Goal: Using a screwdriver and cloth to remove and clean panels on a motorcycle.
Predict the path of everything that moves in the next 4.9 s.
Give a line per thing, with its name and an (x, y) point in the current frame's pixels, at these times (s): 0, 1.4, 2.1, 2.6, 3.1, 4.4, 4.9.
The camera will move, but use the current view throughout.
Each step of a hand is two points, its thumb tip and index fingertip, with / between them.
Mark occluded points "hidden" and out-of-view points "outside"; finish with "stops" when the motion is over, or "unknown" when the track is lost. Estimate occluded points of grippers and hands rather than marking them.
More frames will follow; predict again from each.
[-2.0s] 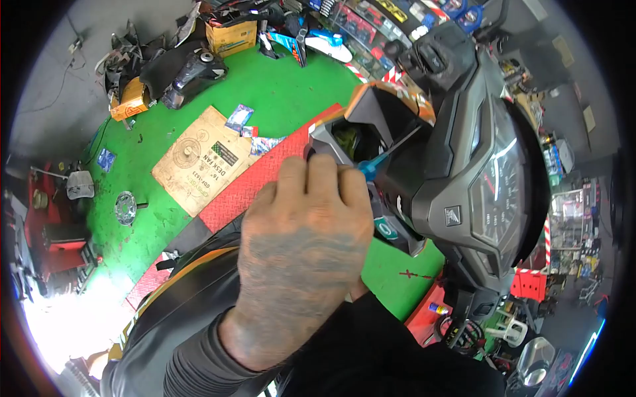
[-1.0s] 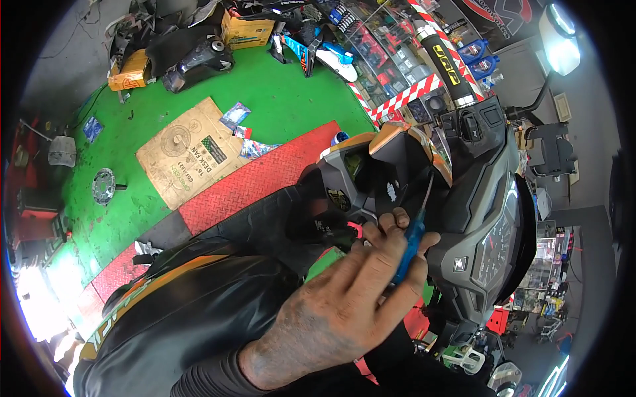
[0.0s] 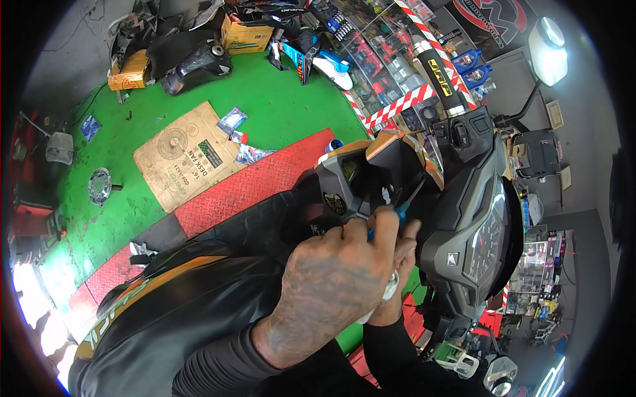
blue-handled screwdriver: (400, 211) (283, 277) (327, 352) (358, 396) outside (449, 238) (457, 243)
white cloth rag: (388, 291) (340, 359) (391, 325) (431, 235) (424, 218) (423, 166) (424, 167)
orange Honda cover panel: hidden hidden (460, 209) (460, 209) (460, 209) (446, 190) (450, 187)
left hand: (376, 257)/(368, 231) (315, 308)/(308, 313) (350, 341)/(349, 327) (377, 361)/(367, 353) (348, 378)/(338, 366) (456, 215)/(446, 208) (453, 214)/(449, 205)
right hand: (417, 223)/(388, 214) (336, 342)/(334, 337) (397, 307)/(393, 306) (449, 209)/(437, 211) (430, 190)/(421, 194) (415, 163)/(402, 159) (419, 157)/(404, 159)

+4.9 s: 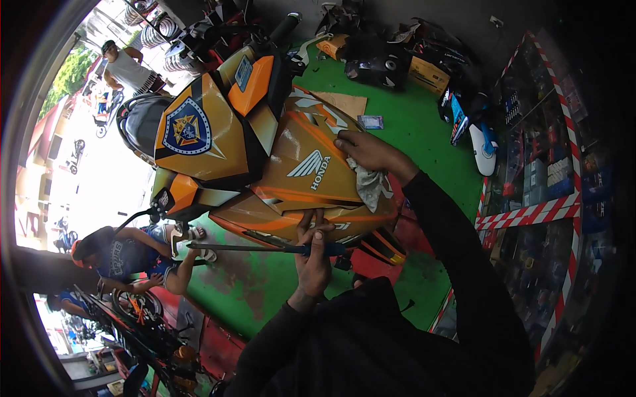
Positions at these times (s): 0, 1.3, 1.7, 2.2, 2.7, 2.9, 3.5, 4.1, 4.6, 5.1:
blue-handled screwdriver: (276, 249) (288, 251) (287, 250) (294, 249) (286, 263) (309, 279) (344, 315) (281, 275) (274, 234) (230, 279)
white cloth rag: (371, 186) (371, 211) (377, 215) (391, 210) (423, 250) (407, 285) (360, 358) (314, 337) (283, 391) (307, 361)
orange Honda cover panel: (316, 171) (309, 170) (316, 172) (332, 158) (421, 220) (439, 256) (360, 328) (306, 279) (299, 252) (294, 229)
left hand: (317, 232)/(332, 226) (329, 235)/(342, 224) (333, 237)/(343, 223) (339, 234)/(347, 218) (317, 260)/(323, 254) (335, 275)/(342, 261) (319, 322)/(331, 305) (287, 284)/(285, 283) (282, 230)/(282, 231) (234, 279)/(233, 281)
right hand: (338, 139)/(339, 144) (345, 208)/(346, 145) (352, 206)/(349, 144) (374, 198)/(370, 136) (405, 258)/(435, 207) (399, 278)/(429, 243) (351, 353)/(388, 340) (315, 324)/(333, 317) (294, 379)/(301, 381) (320, 346)/(319, 345)

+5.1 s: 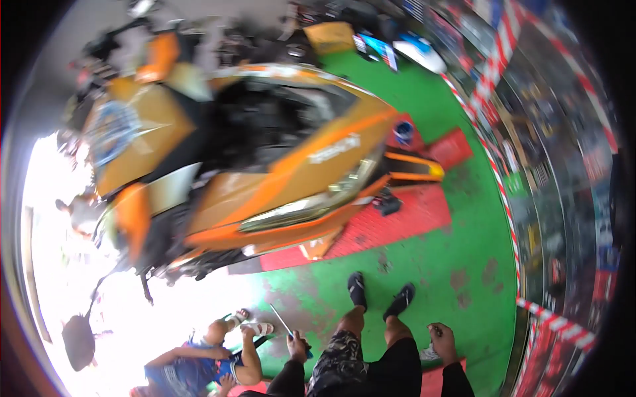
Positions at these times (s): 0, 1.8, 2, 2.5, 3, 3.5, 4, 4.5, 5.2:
blue-handled screwdriver: (291, 333) (185, 277) (195, 264) (177, 230) (231, 169) (246, 163) (234, 169) stops
white cloth rag: (430, 352) hidden (330, 219) (328, 206) (325, 193) (304, 198) (310, 200) (316, 206) (336, 190)
scooter handlebar with dashboard: (134, 134) (110, 137) (122, 122) stops
left hand: (295, 330)/(296, 333) (174, 306)/(197, 296) (174, 288)/(207, 274) (167, 244)/(191, 241) (235, 161)/(234, 139) (250, 163)/(255, 146) (238, 162)/(240, 144) stops
right hand: (431, 328)/(430, 328) (317, 254)/(322, 237) (334, 256)/(342, 239) (331, 177)/(343, 160) (317, 156)/(331, 135) (284, 147)/(293, 122) (280, 141)/(290, 115) (285, 135)/(290, 113) (312, 141)/(321, 126)

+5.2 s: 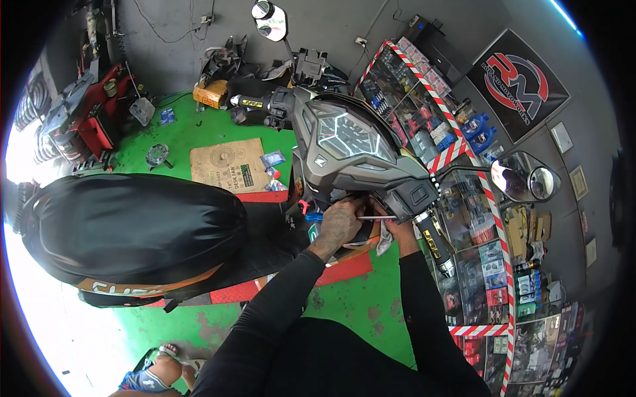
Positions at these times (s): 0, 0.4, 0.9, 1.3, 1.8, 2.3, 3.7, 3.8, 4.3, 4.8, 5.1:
blue-handled screwdriver: (350, 217) (353, 219) (353, 218) (305, 242) (278, 200) (306, 168) (310, 152) (306, 150) (296, 167) (317, 132) (318, 135)
white cloth rag: (384, 239) (389, 243) (394, 237) (401, 258) (396, 312) (383, 383) hidden hidden hidden hidden hidden
left hand: (363, 214)/(368, 200) (365, 211)/(369, 202) (366, 211)/(365, 203) (310, 228)/(313, 225) (292, 181)/(296, 182) (323, 154)/(326, 154) (327, 142)/(334, 142) (326, 139)/(333, 138) (338, 161)/(351, 150) (359, 167)/(359, 172) (360, 167)/(359, 171)
right hand: (377, 210)/(379, 202) (380, 215)/(384, 201) (384, 192)/(386, 179) (414, 236)/(412, 222) (468, 263)/(460, 272) (394, 328)/(404, 350) (400, 161)/(403, 166) (389, 163)/(393, 168) (352, 174)/(356, 178) (331, 175)/(333, 178) (304, 164)/(305, 167)

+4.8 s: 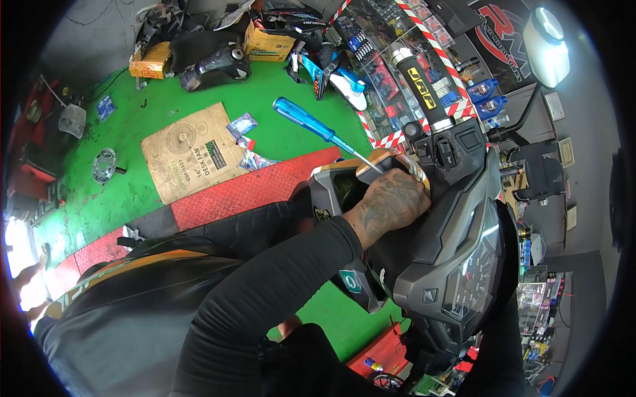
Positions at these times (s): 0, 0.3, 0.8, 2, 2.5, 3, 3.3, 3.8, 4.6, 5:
blue-handled screwdriver: (336, 141) (338, 146) (331, 153) hidden hidden (354, 367) (366, 355) (346, 338) (348, 308) (349, 293)
white cloth rag: hidden hidden hidden (497, 315) (439, 345) (394, 353) (389, 339) (346, 292) (340, 261) (378, 252)
left hand: (412, 207)/(409, 210) (412, 207)/(408, 209) (409, 203)/(408, 204) (368, 234)/(358, 235) outside (374, 342)/(365, 339) (383, 331)/(375, 330) (345, 332)/(343, 334) (345, 350)/(343, 352) (363, 297)/(360, 298)
right hand: (365, 206)/(362, 202) (326, 197)/(322, 193) (296, 201)/(293, 197) (499, 286)/(491, 285) (453, 326)/(447, 317) (390, 343)/(386, 336) (385, 331)/(382, 327) (340, 281)/(338, 280) (340, 245)/(339, 246) (374, 242)/(382, 231)

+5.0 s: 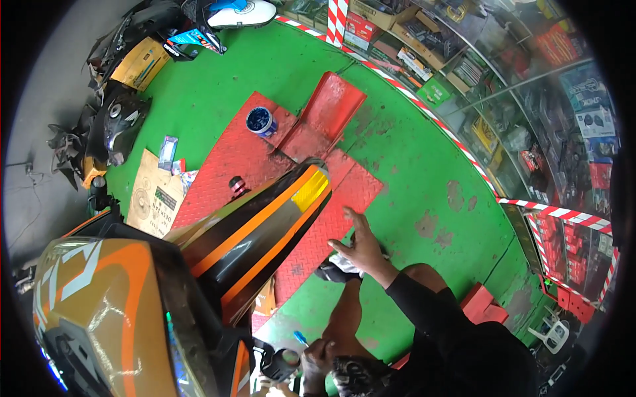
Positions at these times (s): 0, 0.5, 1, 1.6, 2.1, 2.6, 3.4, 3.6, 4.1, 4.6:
blue-handled screwdriver: (303, 341) (308, 313) (313, 277) (300, 281) (258, 278) (241, 287) (248, 289) (250, 290) (254, 298) (254, 302)
white cloth rag: (345, 261) (338, 222) (330, 182) (324, 209) (318, 232) (290, 250) (285, 246) (286, 244) (292, 252) hidden
left hand: (332, 342)/(331, 341) (333, 248)/(333, 247) (307, 259)/(305, 254) (282, 311)/(275, 294) (226, 329)/(205, 315) (235, 304)/(211, 299) (244, 309)/(217, 308) (243, 308)/(229, 301) (254, 308)/(232, 303) (269, 281)/(263, 274)
right hand: (333, 242)/(347, 211) (305, 177)/(290, 152) (292, 186)/(277, 156) (237, 152)/(222, 129) (296, 255)/(277, 258) (273, 261)/(258, 263) (275, 257)/(257, 256) (276, 257)/(259, 257) (280, 262)/(265, 264) (280, 265)/(265, 262)

